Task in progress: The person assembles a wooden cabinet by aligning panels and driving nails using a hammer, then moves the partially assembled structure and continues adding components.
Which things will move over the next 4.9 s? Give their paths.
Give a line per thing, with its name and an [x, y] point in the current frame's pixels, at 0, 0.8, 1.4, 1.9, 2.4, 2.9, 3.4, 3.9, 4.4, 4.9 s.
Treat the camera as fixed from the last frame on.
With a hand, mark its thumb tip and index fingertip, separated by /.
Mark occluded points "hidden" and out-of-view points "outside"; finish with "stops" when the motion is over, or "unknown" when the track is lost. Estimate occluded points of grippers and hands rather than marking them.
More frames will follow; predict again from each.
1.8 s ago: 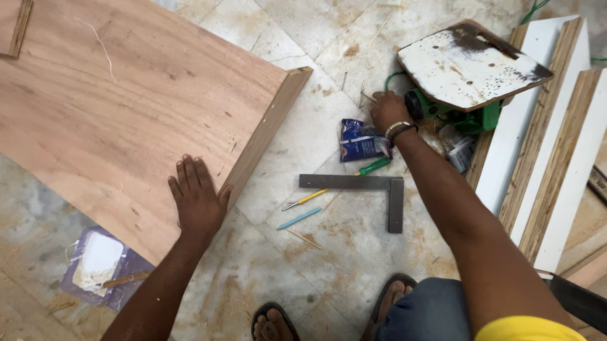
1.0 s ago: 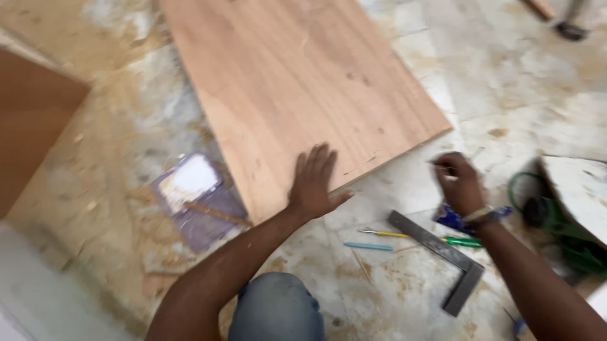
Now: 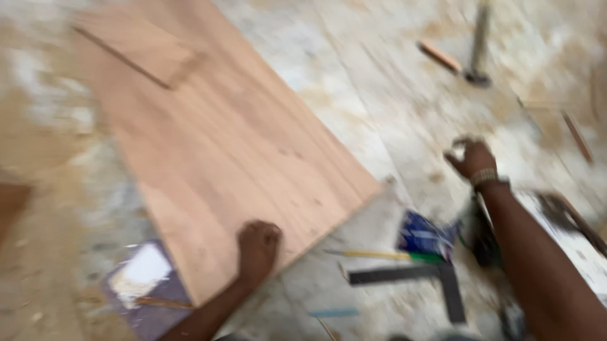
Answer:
wooden-handled hammer: [480, 47] [466, 73] [446, 113] [428, 149] [262, 178] [277, 290] [251, 322] [225, 333] outside outside
left hand: [279, 233]/[276, 232] [318, 181]/[317, 186] [322, 184]/[319, 186] [312, 188]/[315, 190] [286, 235]/[290, 227] [208, 293]/[213, 286] [198, 300]/[202, 294] [207, 302]/[209, 298] stops
right hand: [443, 156]/[456, 143] [465, 136]/[463, 85] unknown

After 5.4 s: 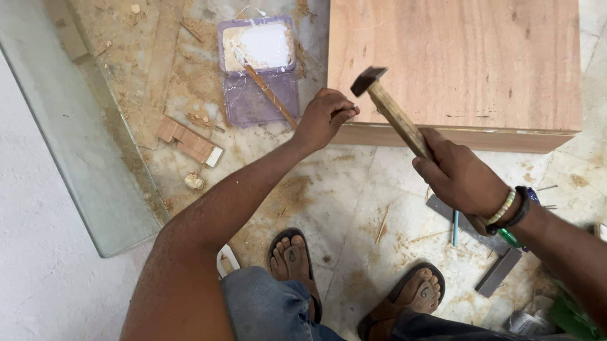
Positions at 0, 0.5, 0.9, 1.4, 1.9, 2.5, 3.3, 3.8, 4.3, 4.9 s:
wooden-handled hammer: [411, 137] [414, 141] outside [598, 86] [579, 116] [574, 116] [574, 115] [575, 116] [579, 111] [573, 122]
large plywood panel: [453, 57] [453, 57] [453, 57] [453, 57] outside outside outside outside [471, 58] [480, 78]
left hand: [353, 111]/[353, 112] [353, 113]/[348, 114] [341, 124]/[319, 88] [341, 134]/[333, 85] [338, 129]/[332, 86] [336, 124]/[326, 92] [330, 137]/[313, 79] [334, 136]/[317, 119] [335, 135]/[317, 120] [344, 136]/[334, 102]
right hand: [418, 162]/[422, 152] [414, 154]/[408, 149] outside [574, 89]/[575, 93] [561, 105]/[564, 119] [560, 111]/[562, 120] [559, 111]/[560, 120] [559, 111]/[567, 120] [563, 115]/[574, 124] [562, 117]/[572, 121]

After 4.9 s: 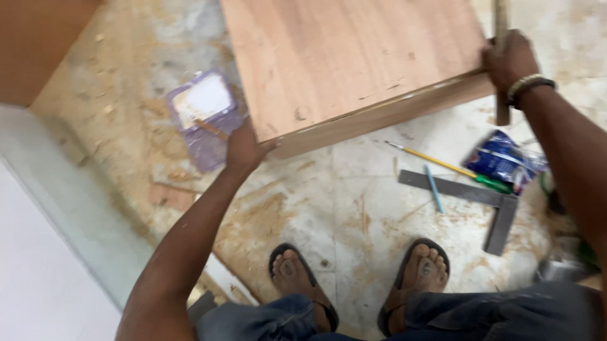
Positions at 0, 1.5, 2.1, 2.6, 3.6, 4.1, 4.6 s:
large plywood panel: [356, 52] [320, 14] outside outside outside [318, 0] [313, 0]
right hand: [486, 47]/[501, 46] [483, 45]/[497, 46] [487, 54]/[499, 57] [488, 52]/[500, 54] [490, 57]/[503, 61] stops

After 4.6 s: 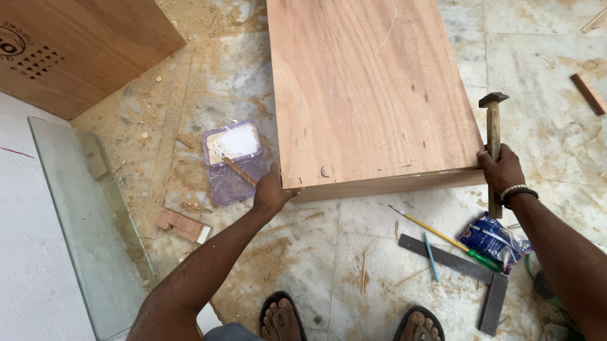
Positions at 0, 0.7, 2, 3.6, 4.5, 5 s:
wooden-handled hammer: [493, 148] [494, 145] [494, 146] [510, 193] [497, 168] [497, 177]
large plywood panel: [365, 87] [370, 90] [361, 110] [374, 148] [350, 122] [371, 117]
left hand: [300, 193]/[281, 171] [299, 191]/[281, 169] [300, 193]/[281, 174] [298, 194]/[292, 186] [283, 179]/[288, 184] [339, 159]/[332, 128]
right hand: [480, 153]/[491, 159] [480, 152]/[490, 156] [481, 156]/[492, 158] [500, 172]/[502, 168] [486, 162]/[490, 162] [488, 161]/[492, 160]

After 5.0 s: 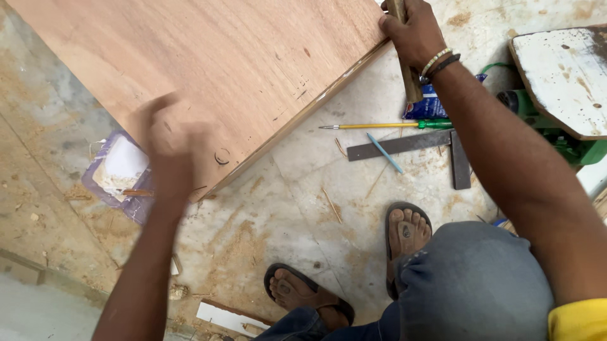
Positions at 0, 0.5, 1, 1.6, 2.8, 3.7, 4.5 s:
wooden-handled hammer: [402, 33] [422, 63] [392, 91] [391, 89] [340, 180] [265, 182] [256, 207]
large plywood panel: [204, 66] [250, 119] stops
left hand: [209, 143]/[173, 112] [312, 113]/[283, 60] [309, 114]/[283, 61] [308, 113]/[281, 63] [221, 217]/[203, 209] [203, 201]/[191, 199] [204, 199]/[197, 195]
right hand: [382, 20]/[388, 12] [419, 46]/[415, 42] [388, 82]/[379, 87] [390, 84]/[382, 89] [360, 180]/[347, 161] [276, 184]/[264, 175] [288, 216]/[264, 206]

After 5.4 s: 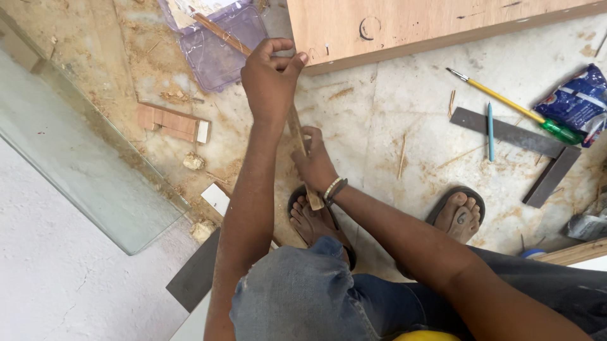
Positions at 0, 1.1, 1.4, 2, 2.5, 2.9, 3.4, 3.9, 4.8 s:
wooden-handled hammer: [298, 140] [312, 128] [357, 130] [364, 98] [394, 107] [427, 106] [417, 68] [408, 72] [476, 30]
left hand: [304, 55]/[290, 46] [300, 51]/[300, 50] [307, 43]/[312, 58] [307, 45]/[318, 56] [315, 62]/[317, 57] [331, 68]/[323, 53] [323, 73]/[284, 37] [303, 53]/[281, 40] [328, 32]/[335, 37]
right hand: [294, 150]/[303, 131] [321, 149]/[319, 130] [363, 145]/[355, 124] [379, 110]/[369, 89] [403, 123]/[398, 111] [466, 139]/[451, 135] [440, 116]/[444, 105] [429, 115]/[437, 106] [489, 91]/[492, 83]

